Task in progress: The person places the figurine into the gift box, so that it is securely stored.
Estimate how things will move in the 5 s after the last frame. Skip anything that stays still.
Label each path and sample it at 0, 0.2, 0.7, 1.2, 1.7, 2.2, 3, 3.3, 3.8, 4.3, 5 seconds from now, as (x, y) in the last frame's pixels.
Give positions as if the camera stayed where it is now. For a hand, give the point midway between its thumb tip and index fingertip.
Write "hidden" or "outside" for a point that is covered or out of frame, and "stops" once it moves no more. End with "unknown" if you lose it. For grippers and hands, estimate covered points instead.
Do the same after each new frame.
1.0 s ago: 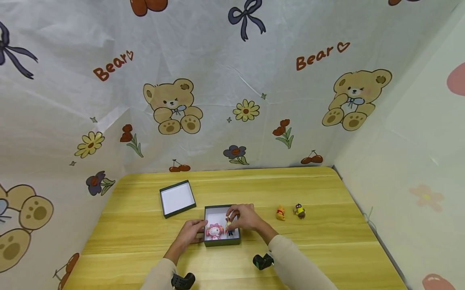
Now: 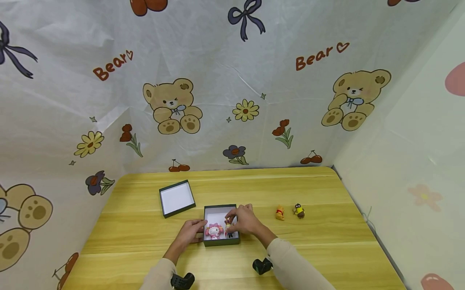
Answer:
right hand: (228, 228) (228, 228) (228, 231) (228, 230) (228, 229) (228, 232) (229, 231) (229, 230) (229, 231) (229, 230) (235, 214)

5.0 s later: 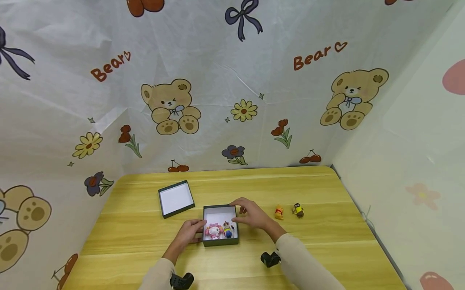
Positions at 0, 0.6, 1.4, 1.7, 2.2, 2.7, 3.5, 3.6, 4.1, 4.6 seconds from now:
orange Winnie the Pooh figurine: (279, 213) (279, 213) (279, 213) (278, 211) (276, 212) (276, 212) (274, 213) (274, 213) (271, 212) (265, 214)
right hand: (234, 214) (254, 207) (277, 209) (277, 210) (277, 212) (277, 212) (277, 214) (277, 214) (274, 214) (267, 216)

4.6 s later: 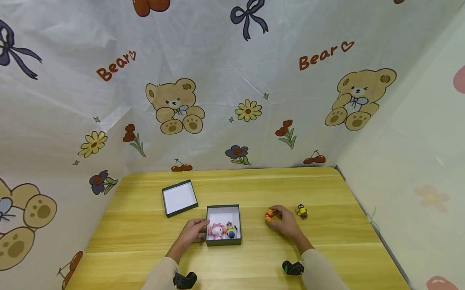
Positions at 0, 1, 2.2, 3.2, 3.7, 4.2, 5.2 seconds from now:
orange Winnie the Pooh figurine: (269, 215) (257, 213) (246, 210) (236, 213) (233, 215) (229, 216) (226, 216)
right hand: (271, 216) (259, 214) (247, 211) (237, 216) (234, 217) (231, 218) (228, 217)

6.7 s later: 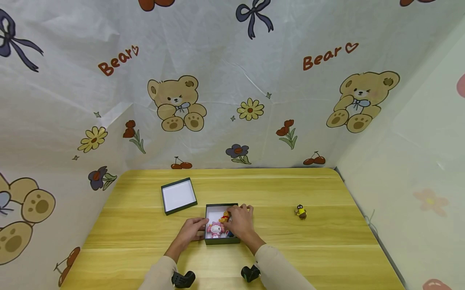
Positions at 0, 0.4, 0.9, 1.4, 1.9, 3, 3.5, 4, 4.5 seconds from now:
right hand: (228, 218) (228, 218) (228, 218) (228, 218) (238, 210) (277, 205) (294, 208) (303, 211) (304, 212)

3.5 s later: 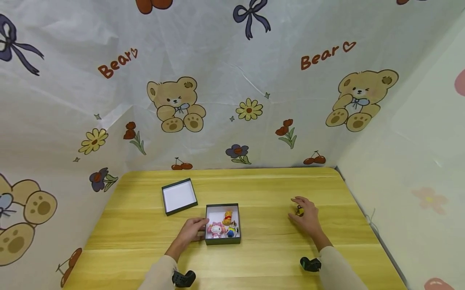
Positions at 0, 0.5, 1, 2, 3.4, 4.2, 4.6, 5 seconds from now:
yellow and brown figurine: (300, 211) (301, 211) (301, 211) (295, 213) (274, 211) (264, 210) (259, 209) (255, 209)
right hand: (294, 208) (303, 210) (304, 212) (298, 215) (277, 213) (266, 212) (261, 212) (257, 211)

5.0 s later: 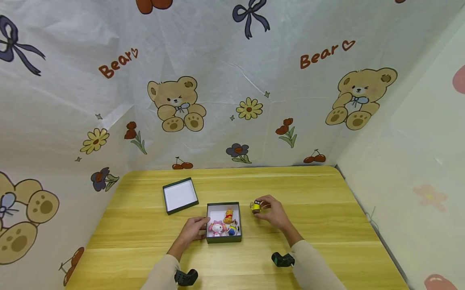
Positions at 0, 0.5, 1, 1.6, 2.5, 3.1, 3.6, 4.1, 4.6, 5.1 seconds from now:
yellow and brown figurine: (256, 207) (249, 206) (243, 207) (236, 208) (226, 210) (222, 210) (220, 211) (218, 211) stops
right hand: (257, 209) (251, 208) (245, 210) (238, 210) (227, 213) (224, 214) (221, 214) (220, 215) stops

